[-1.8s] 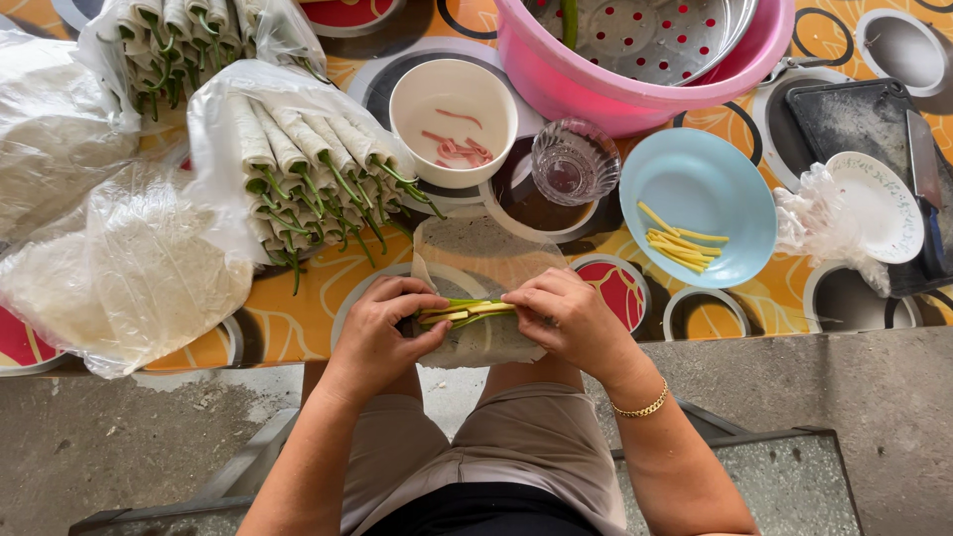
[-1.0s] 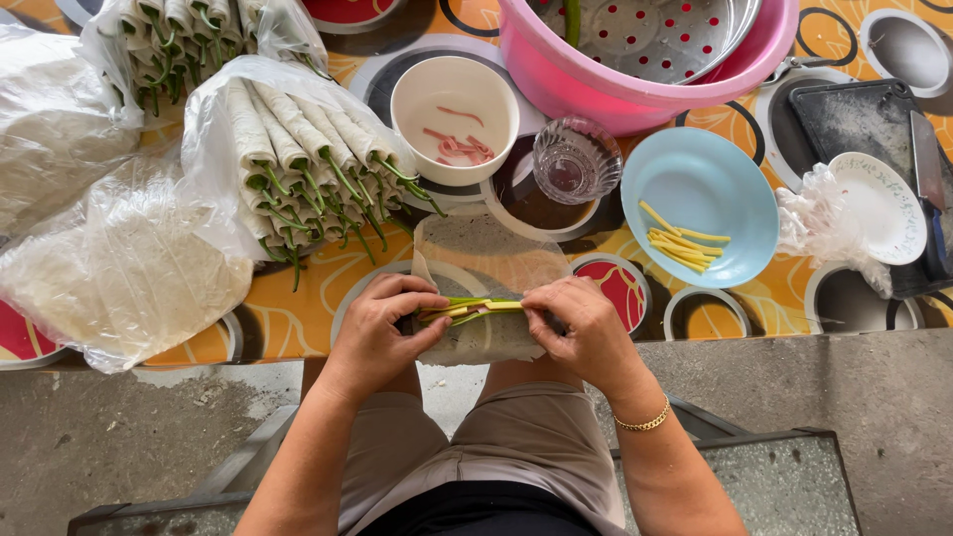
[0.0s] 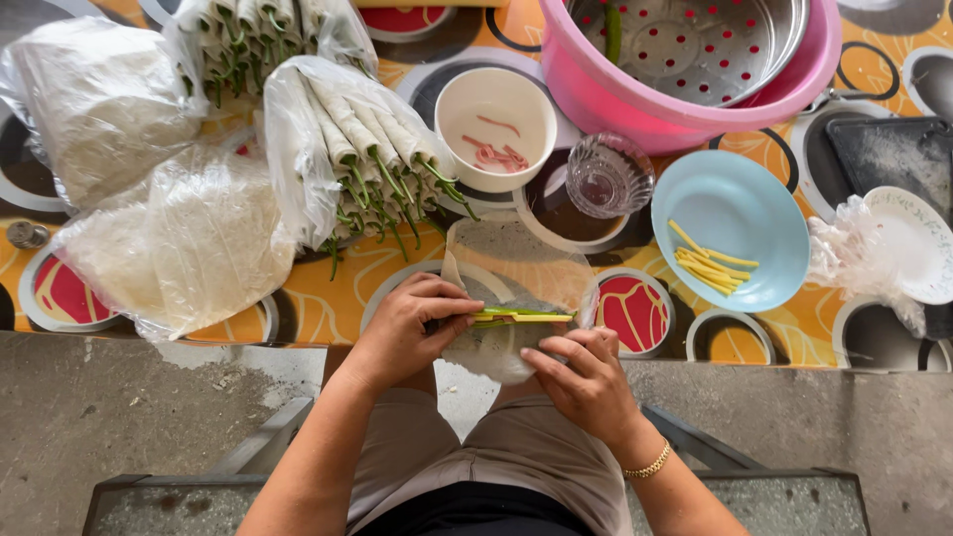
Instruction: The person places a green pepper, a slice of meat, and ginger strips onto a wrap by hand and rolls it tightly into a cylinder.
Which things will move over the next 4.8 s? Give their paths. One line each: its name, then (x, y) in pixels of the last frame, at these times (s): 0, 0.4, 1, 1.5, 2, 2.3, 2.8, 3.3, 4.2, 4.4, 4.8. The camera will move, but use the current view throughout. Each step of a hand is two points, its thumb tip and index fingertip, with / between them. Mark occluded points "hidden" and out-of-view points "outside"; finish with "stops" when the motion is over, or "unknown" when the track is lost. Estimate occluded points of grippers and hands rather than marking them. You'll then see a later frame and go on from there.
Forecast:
thin spring roll wrapper: (514, 302) (509, 290) (505, 290) (503, 294) (501, 296) (503, 299) (503, 303) (501, 300) (500, 300) (498, 299) (496, 294)
green pepper stuffed with yellow strips: (503, 316) (474, 313) (477, 316) hidden hidden hidden hidden hidden hidden hidden hidden
left hand: (472, 322)/(480, 302) (476, 350)/(477, 309) (471, 307)/(469, 298) (463, 306)/(473, 280) (468, 328)/(491, 295) (464, 331)/(492, 304) (459, 334)/(495, 304) (459, 322)/(489, 296) (455, 327)/(473, 296) (443, 320)/(474, 291) (448, 301)/(472, 286)
right hand: (538, 368)/(525, 350) (534, 302)/(538, 296) (498, 330)/(497, 310) (498, 323)/(490, 303) (500, 321)/(501, 300) (508, 324)/(508, 305) (529, 332)/(511, 310) (519, 329)/(501, 299) (504, 322)/(494, 301) (506, 317)/(494, 297) (516, 303)/(500, 292)

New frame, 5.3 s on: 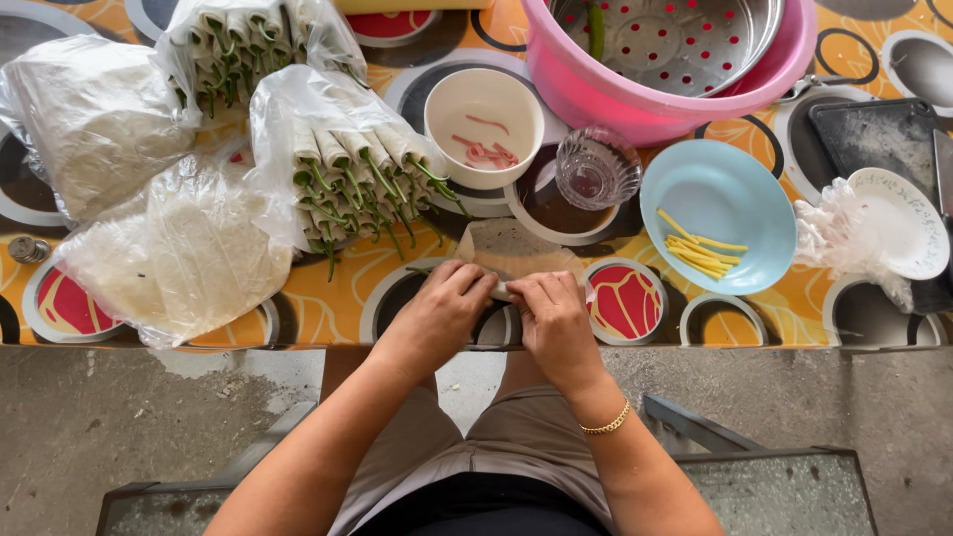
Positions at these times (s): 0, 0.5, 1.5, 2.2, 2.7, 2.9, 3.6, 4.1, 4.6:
thin spring roll wrapper: (502, 281) (503, 292) (508, 298) (508, 299) (500, 298) stops
left hand: (465, 309)/(489, 276) (490, 326)/(521, 285) (525, 323)/(553, 297) (513, 325)/(552, 294) (512, 325)/(551, 294) (513, 325)/(552, 291) (515, 327)/(549, 296) (510, 326)/(544, 289) (494, 314)/(527, 288)
right hand: (515, 296)/(511, 284) (548, 318)/(545, 287) (579, 312)/(578, 298) (576, 309)/(591, 292) (567, 305)/(573, 298) (558, 312)/(562, 300) (575, 317)/(562, 305) (562, 315)/(559, 296) (560, 304)/(547, 290)

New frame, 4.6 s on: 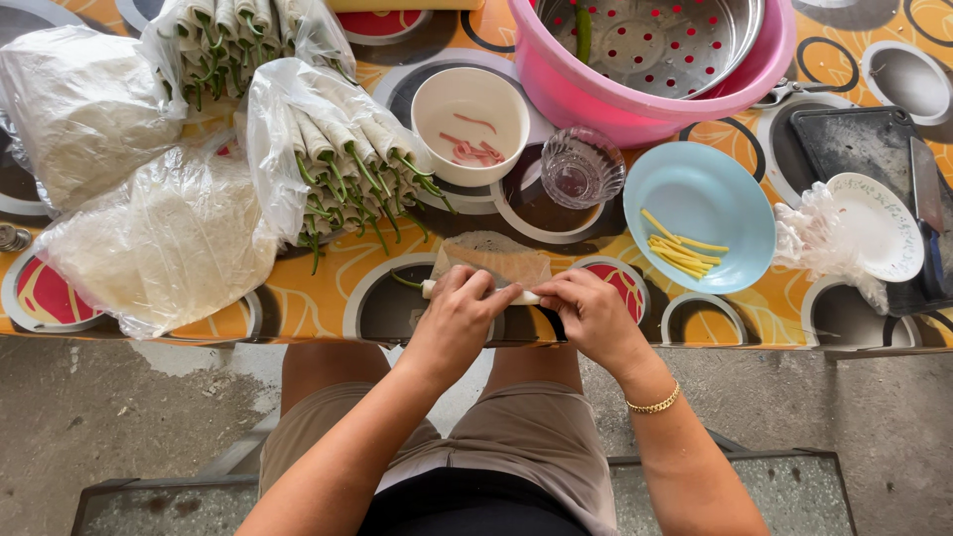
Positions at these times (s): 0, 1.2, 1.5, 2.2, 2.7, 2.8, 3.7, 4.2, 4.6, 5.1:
left hand: (485, 310)/(518, 286) (481, 310)/(511, 289) (480, 297)/(509, 283) (465, 305)/(506, 276) (463, 305)/(510, 278) (466, 303)/(512, 278) (524, 332)/(535, 291) (524, 331)/(532, 291) (526, 333)/(516, 307) (523, 337)/(515, 303)
right hand: (550, 301)/(538, 287) (556, 300)/(541, 288) (561, 292)/(540, 280) (557, 303)/(542, 284) (559, 297)/(549, 286) (558, 297)/(550, 288) (566, 254)/(571, 204) (533, 325)/(526, 248) (495, 314)/(479, 226) (477, 321)/(445, 234)

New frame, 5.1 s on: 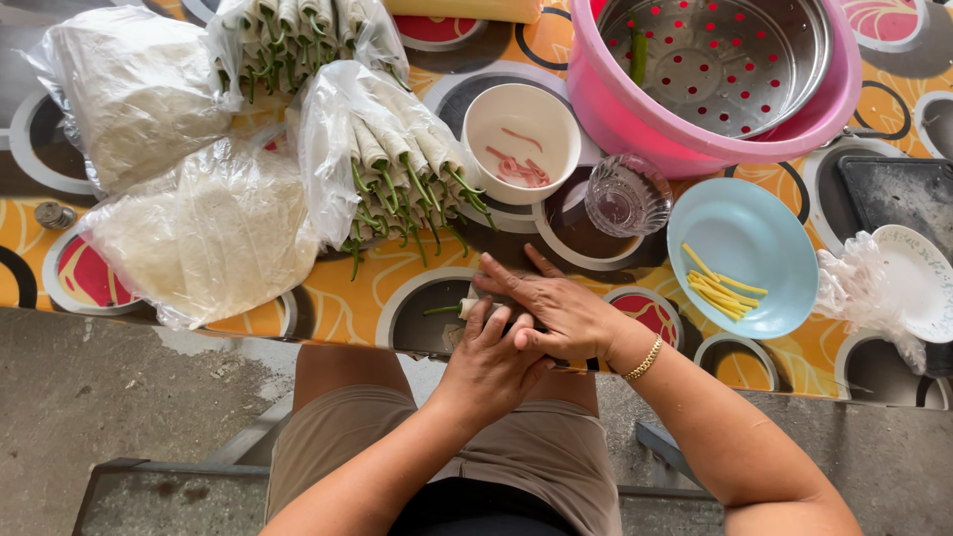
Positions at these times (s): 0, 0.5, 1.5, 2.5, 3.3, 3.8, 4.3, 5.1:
thin spring roll wrapper: (514, 316) (518, 314) (543, 311) (544, 311) (548, 300) (549, 294) (560, 293) (534, 336)
left hand: (550, 362)/(545, 327) (548, 361)/(549, 330) (497, 316)/(541, 295) (485, 310)/(523, 294) (510, 303)/(542, 284) (524, 304)/(538, 270) (546, 303)/(558, 268) (518, 356)/(547, 331)
right hand: (512, 344)/(485, 252) (538, 341)/(533, 249) (582, 328)/(584, 314) (583, 329)/(579, 309) (589, 317)/(573, 298) (572, 317)/(572, 290) (581, 312)/(578, 287) (561, 348)/(557, 333)

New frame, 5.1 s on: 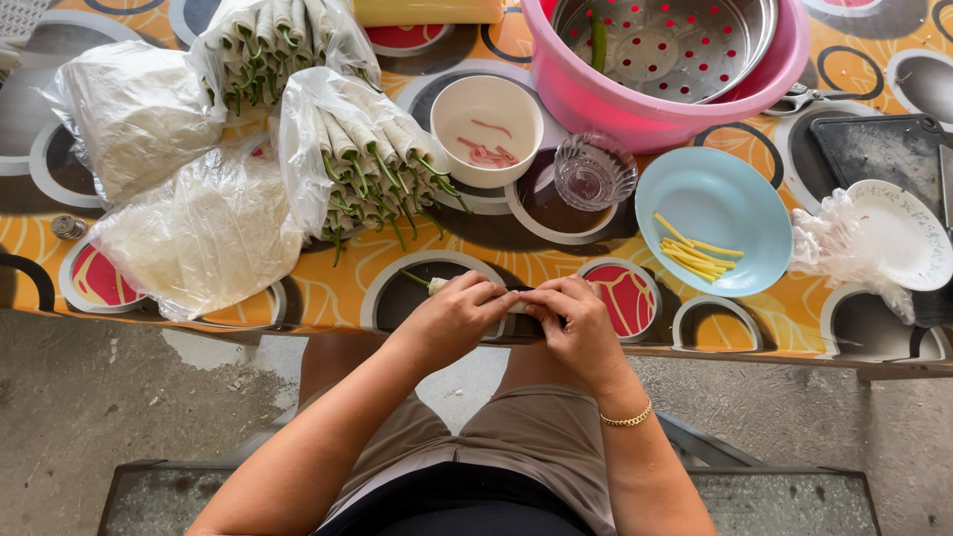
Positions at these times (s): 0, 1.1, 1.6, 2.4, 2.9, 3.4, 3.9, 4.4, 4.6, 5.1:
thin spring roll wrapper: (502, 299) (502, 271) (513, 247) (492, 300) (485, 283) (488, 276) (507, 266) (455, 269) (440, 280) (418, 174)
left hand: (490, 320)/(514, 294) (558, 340)/(533, 259) (566, 298)/(548, 218) (446, 308)/(476, 286) (524, 345)/(506, 273) (522, 315)/(511, 259) (508, 262)/(522, 256) (424, 243)/(456, 226) (413, 237)/(434, 237) (340, 129)/(291, 72)
right hand: (529, 308)/(523, 294) (568, 269)/(576, 230) (575, 272)/(581, 229) (521, 309)/(524, 269) (522, 283)/(525, 246) (518, 289)/(521, 247) (584, 286)/(582, 261) (480, 331)/(489, 315) (459, 346)/(473, 323) (475, 232)/(481, 209)

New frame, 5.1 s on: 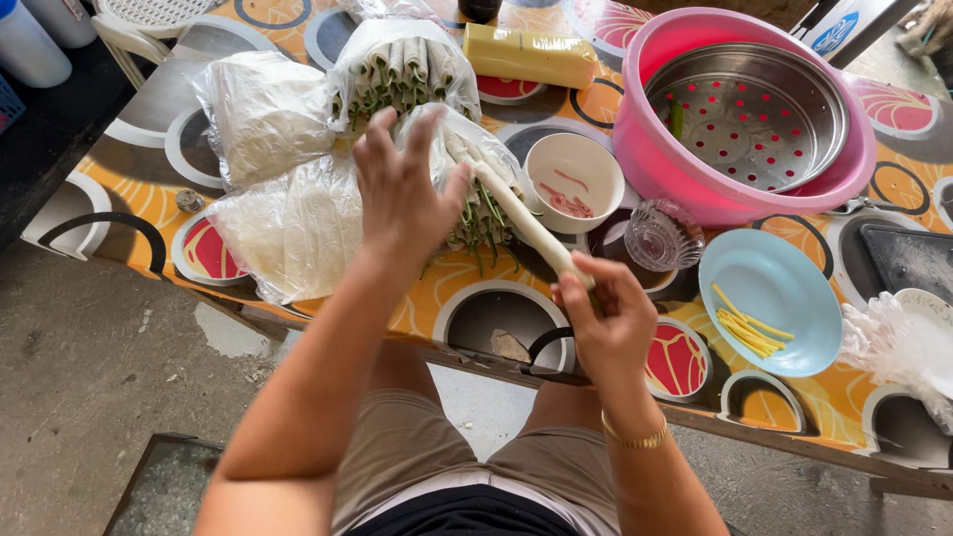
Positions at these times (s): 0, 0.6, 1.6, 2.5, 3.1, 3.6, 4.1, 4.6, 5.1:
thin spring roll wrapper: (524, 220) (458, 160) hidden hidden hidden hidden hidden hidden hidden
clear plastic bag of wrappers: (290, 228) (290, 228) (316, 227) (323, 236) (325, 240) (335, 240) (333, 236) (331, 238) (326, 241)
left hand: (460, 171)/(439, 118) (436, 127)/(437, 122) (339, 270)/(345, 252) (332, 301)/(302, 278) (310, 295)/(299, 270) (281, 308)/(280, 297) (288, 302)/(288, 286) (311, 303)/(276, 271) (333, 312)/(307, 286)
right hand: (567, 280)/(574, 261) (456, 173)/(468, 156) (374, 280)/(372, 254) (365, 255)/(376, 242) (369, 282)/(358, 233) (306, 308)/(305, 279) (333, 281)/(320, 278) (323, 298)/(309, 278) (332, 246)/(334, 240)

